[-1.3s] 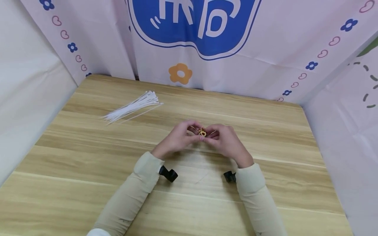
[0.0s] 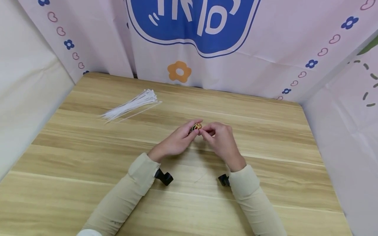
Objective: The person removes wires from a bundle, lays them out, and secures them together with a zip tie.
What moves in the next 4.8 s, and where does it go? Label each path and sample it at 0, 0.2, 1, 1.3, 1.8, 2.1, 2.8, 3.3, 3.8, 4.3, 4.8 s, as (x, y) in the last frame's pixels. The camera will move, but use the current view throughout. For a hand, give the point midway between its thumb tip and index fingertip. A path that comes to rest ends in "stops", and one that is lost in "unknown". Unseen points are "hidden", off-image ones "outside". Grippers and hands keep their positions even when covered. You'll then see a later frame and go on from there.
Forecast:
tangled bundle of colored wires: (197, 128) (196, 129) (188, 130) (186, 132) (185, 133) (187, 140) (183, 136) (180, 134) (182, 134) (184, 135) (186, 136)
left hand: (196, 125) (197, 127) (188, 132) (186, 134) (189, 135) (191, 142) (185, 140) (183, 138) (184, 137) (186, 136) (182, 134)
right hand: (194, 131) (193, 133) (202, 136) (204, 137) (192, 138) (193, 141) (200, 138) (205, 135) (195, 136) (202, 137) (211, 133)

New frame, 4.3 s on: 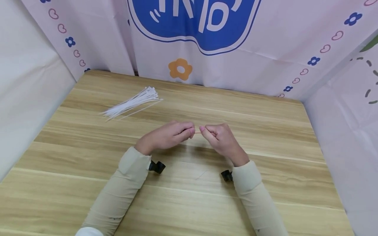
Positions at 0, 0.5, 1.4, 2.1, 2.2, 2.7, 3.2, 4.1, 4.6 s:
tangled bundle of colored wires: (185, 132) (187, 133) (191, 130) (191, 128) (190, 130) (181, 127) (179, 123) (183, 126) (183, 131)
thin red wire: (198, 132) (203, 130) (206, 129) (206, 129) (205, 131) (203, 130) (202, 128) (206, 128) (210, 130)
left hand: (187, 134) (183, 131) (184, 130) (188, 127) (189, 129) (189, 130) (186, 124) (186, 128) (189, 134)
right hand: (203, 134) (212, 130) (217, 130) (218, 129) (216, 131) (212, 132) (214, 132) (222, 129) (224, 127)

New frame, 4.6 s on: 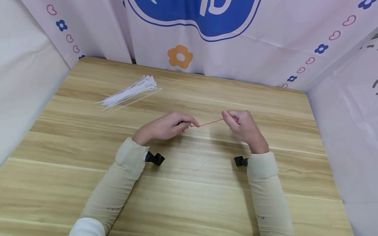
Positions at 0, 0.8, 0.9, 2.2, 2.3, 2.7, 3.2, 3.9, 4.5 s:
tangled bundle of colored wires: (182, 123) (178, 121) (155, 111) (175, 120) (170, 119) stops
thin red wire: (210, 123) (206, 121) (205, 121) (202, 123) (202, 122) (203, 124) (198, 114) (196, 108) (199, 111)
left hand: (189, 126) (175, 123) (159, 114) (178, 117) (180, 114) (180, 117) (175, 102) (165, 97) (161, 95)

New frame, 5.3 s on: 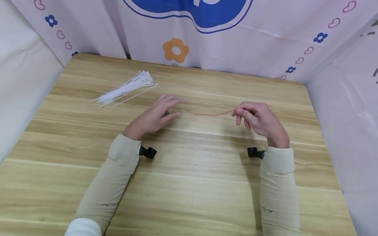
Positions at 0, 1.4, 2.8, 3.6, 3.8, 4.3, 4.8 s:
thin red wire: (207, 115) (203, 102) (205, 104) (203, 114) (203, 117) (199, 124) (199, 124)
left hand: (179, 109) (163, 98) (165, 98) (166, 105) (166, 107) (166, 107) (163, 110)
right hand: (230, 114) (235, 108) (237, 108) (231, 116) stops

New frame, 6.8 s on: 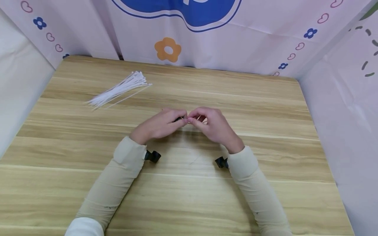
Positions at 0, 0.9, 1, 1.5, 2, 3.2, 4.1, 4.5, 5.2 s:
tangled bundle of colored wires: (179, 119) (187, 125) (188, 125) (183, 119) (178, 118) (175, 121) hidden hidden hidden
thin green wire: hidden hidden hidden (190, 118) (192, 116) (193, 120) (193, 114) (194, 113) (191, 111)
left hand: (181, 122) (182, 128) (182, 128) (182, 123) (178, 121) (175, 121) (164, 115) (166, 114) (163, 108)
right hand: (183, 121) (189, 127) (190, 127) (188, 121) (191, 116) (199, 118) (210, 116) stops

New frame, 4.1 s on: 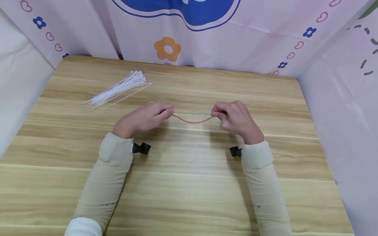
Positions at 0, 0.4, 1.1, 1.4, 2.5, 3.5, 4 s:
thin green wire: (193, 113) (193, 112) (191, 109) (190, 107) (197, 115) (200, 113) (201, 112)
left hand: (164, 114) (165, 113) (162, 107) (164, 104) (169, 114) (166, 119) (163, 116)
right hand: (209, 115) (210, 114) (209, 114) (209, 114) (213, 113) (220, 111) (223, 109)

